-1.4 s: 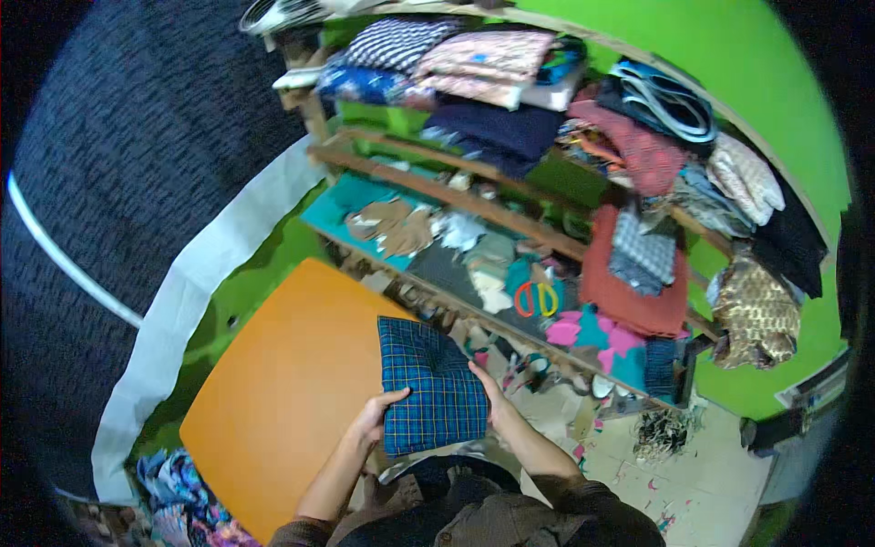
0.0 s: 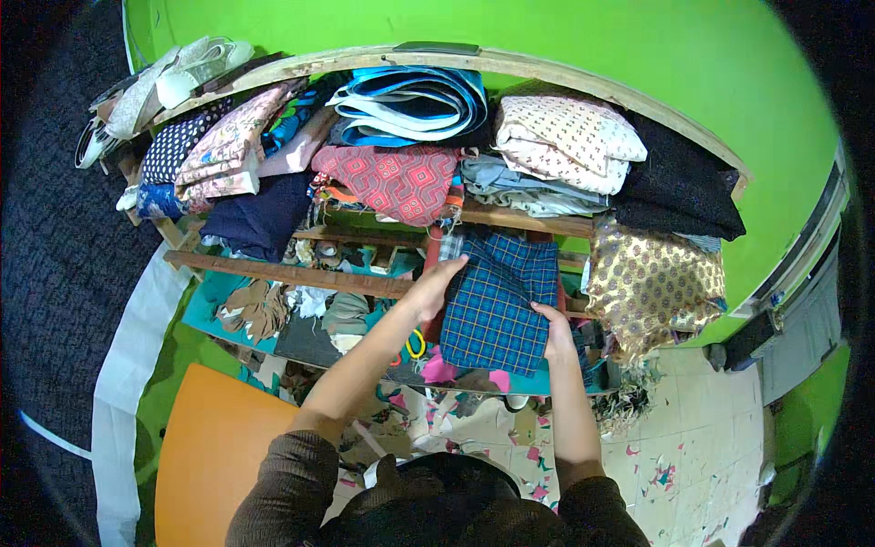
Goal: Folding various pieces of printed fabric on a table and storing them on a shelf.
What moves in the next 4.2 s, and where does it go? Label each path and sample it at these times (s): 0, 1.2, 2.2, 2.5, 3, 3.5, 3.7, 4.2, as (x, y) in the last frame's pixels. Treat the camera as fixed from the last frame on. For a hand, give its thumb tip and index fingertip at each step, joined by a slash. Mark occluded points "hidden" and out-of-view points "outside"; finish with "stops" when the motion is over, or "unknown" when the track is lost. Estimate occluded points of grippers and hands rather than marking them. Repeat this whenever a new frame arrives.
blue plaid folded fabric: (500, 301) (483, 260) stops
left hand: (458, 258)/(467, 267) (467, 232)/(457, 225) (425, 318)/(415, 296) (354, 396)/(339, 382) outside outside outside unknown
right hand: (528, 301)/(515, 297) (521, 234)/(525, 229) (449, 314)/(451, 299) (375, 373)/(372, 360) outside outside outside outside

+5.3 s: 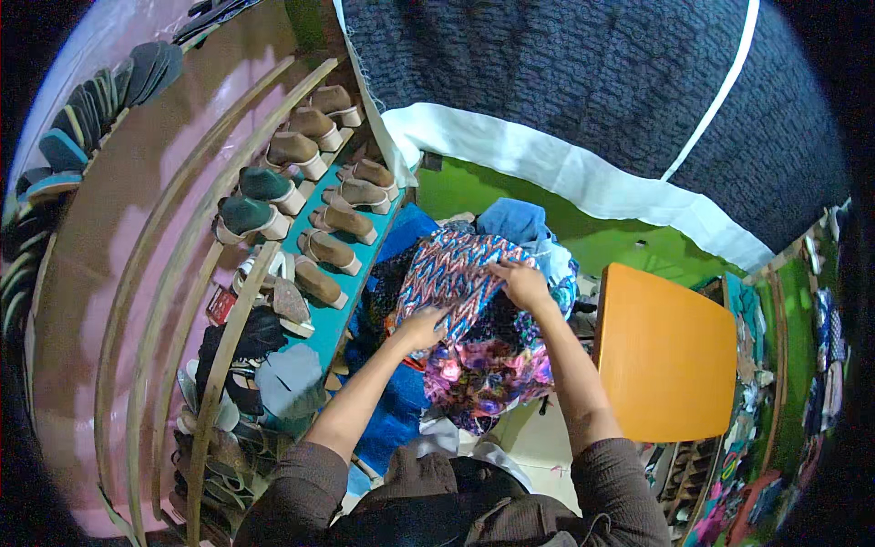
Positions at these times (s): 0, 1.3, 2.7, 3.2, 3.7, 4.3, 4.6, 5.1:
zigzag print fabric with red border: (454, 278) (578, 238) (654, 352) (656, 351) (671, 349) (692, 365) (688, 361) (670, 350)
left hand: (448, 332)/(446, 308) (516, 288)/(519, 232) (597, 413)/(599, 383) (641, 392)/(641, 370) (687, 383)/(684, 378) (738, 376)/(744, 372) (705, 361)/(704, 351) (648, 311)/(645, 302)
right hand: (505, 283)/(490, 269) (610, 232)/(619, 222) (635, 422)/(641, 408) (685, 410)/(683, 404) (697, 377)/(698, 366) (706, 346)/(703, 338) (719, 353)/(720, 343) (725, 341)/(726, 333)

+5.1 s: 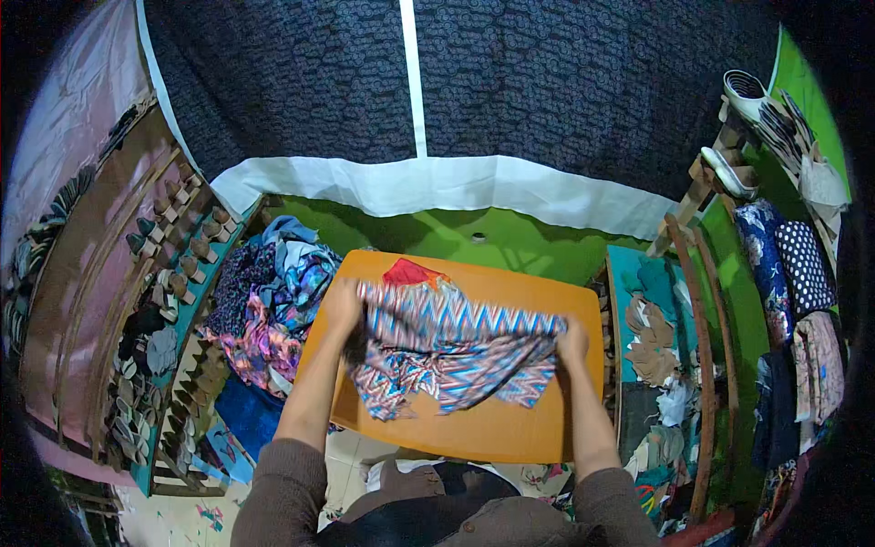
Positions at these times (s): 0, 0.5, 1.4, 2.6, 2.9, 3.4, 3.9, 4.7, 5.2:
zigzag print fabric with red border: (454, 342) (484, 235) (425, 396) (412, 453) (414, 453) (435, 457) (499, 509) outside outside
left hand: (358, 286)/(362, 278) (313, 188)/(312, 172) (273, 389)/(279, 383) (409, 456)/(423, 468) (410, 501)/(422, 484) (407, 465)/(418, 458) (442, 491)/(448, 481) (418, 528)/(416, 519) (277, 511)/(274, 508)
right hand: (570, 330)/(571, 318) (672, 271)/(677, 260) (567, 487)/(566, 474) (425, 501)/(429, 477) (451, 505)/(451, 486) (497, 539)/(500, 530) (602, 535)/(604, 525) outside outside

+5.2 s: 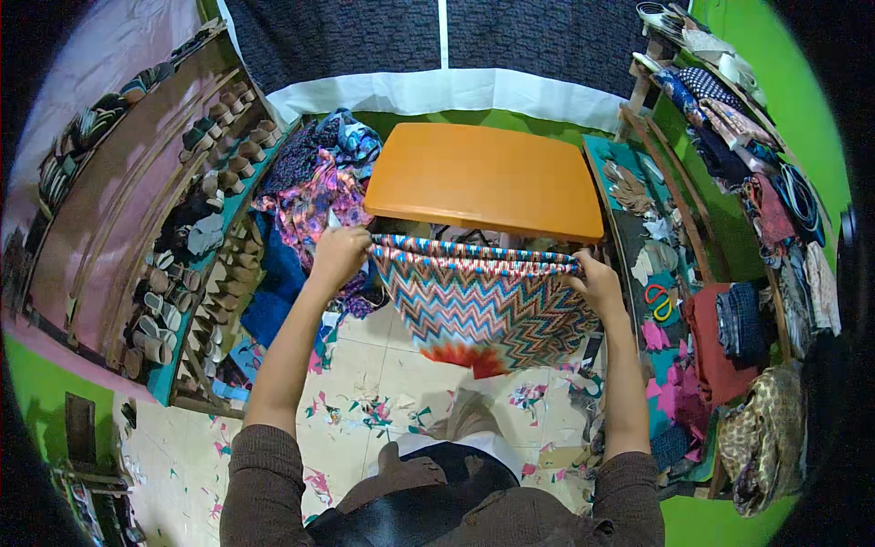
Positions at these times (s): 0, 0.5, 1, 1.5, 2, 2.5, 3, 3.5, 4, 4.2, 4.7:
zigzag print fabric with red border: (476, 301) (461, 260) (506, 204) (496, 174) (486, 173) (486, 183) (490, 181) (492, 184) (494, 175) (499, 157) (505, 144)
left hand: (367, 251)/(364, 249) (343, 188)/(343, 181) (387, 154)/(384, 152) (411, 119)/(402, 123) (457, 148)/(451, 136) (416, 183)/(408, 171) (418, 189)/(407, 182) (417, 215)/(405, 215) (421, 200)/(412, 201) (411, 180)/(404, 179) (403, 148)/(399, 148)
right hand: (568, 275)/(577, 258) (590, 257)/(584, 245) (603, 171)/(595, 161) (569, 140)/(564, 136) (519, 158)/(527, 147) (555, 191)/(562, 186) (573, 198)/(582, 196) (565, 215)/(581, 214) (570, 198)/(570, 195) (587, 177)/(588, 174) (598, 154)/(598, 154)

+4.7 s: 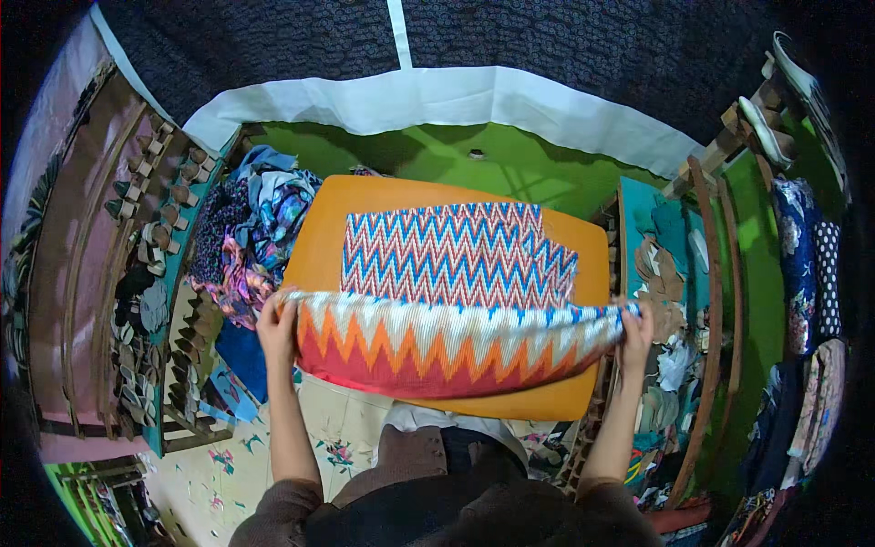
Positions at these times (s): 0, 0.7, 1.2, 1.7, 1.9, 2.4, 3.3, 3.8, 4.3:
zigzag print fabric with red border: (457, 304) (441, 267) (443, 268) (440, 267) (436, 263) (440, 260) (446, 263) (434, 258) (447, 262)
left hand: (295, 301)/(294, 293) (364, 236)/(348, 219) (380, 277)/(373, 251) (393, 328)/(401, 311) (387, 322)/(391, 314) (401, 280)/(396, 280) (350, 285)/(355, 284) (361, 281)/(369, 257) (330, 266)/(353, 245)
right hand: (624, 312)/(625, 308) (526, 228)/(541, 213) (508, 268)/(521, 248) (454, 351)/(457, 332) (471, 342)/(471, 335) (463, 320)/(470, 310) (500, 255)/(497, 259) (414, 292)/(428, 267) (371, 298)/(364, 274)

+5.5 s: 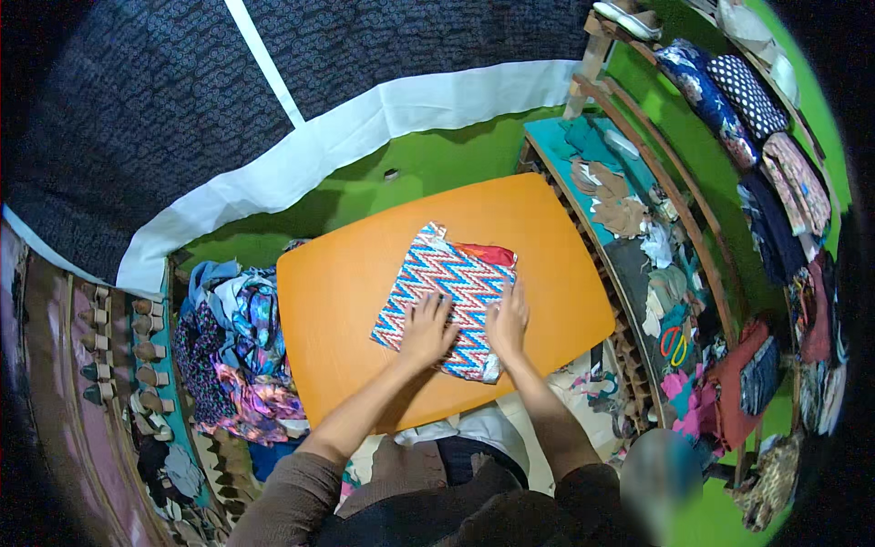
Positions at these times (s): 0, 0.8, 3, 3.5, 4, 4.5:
zigzag print fabric with red border: (448, 301) (456, 311) (470, 349) (473, 351) (478, 352) (479, 340)
left hand: (455, 324)/(446, 294) (407, 334)/(396, 327) (425, 345)/(408, 348) (467, 319)/(469, 297) (452, 310)/(445, 305) (443, 307)/(432, 286)
right hand: (490, 305)/(506, 281) (496, 300)/(492, 278) (508, 296)/(502, 286) (507, 331)/(509, 296) (504, 305)/(498, 311) (487, 290)/(485, 272)

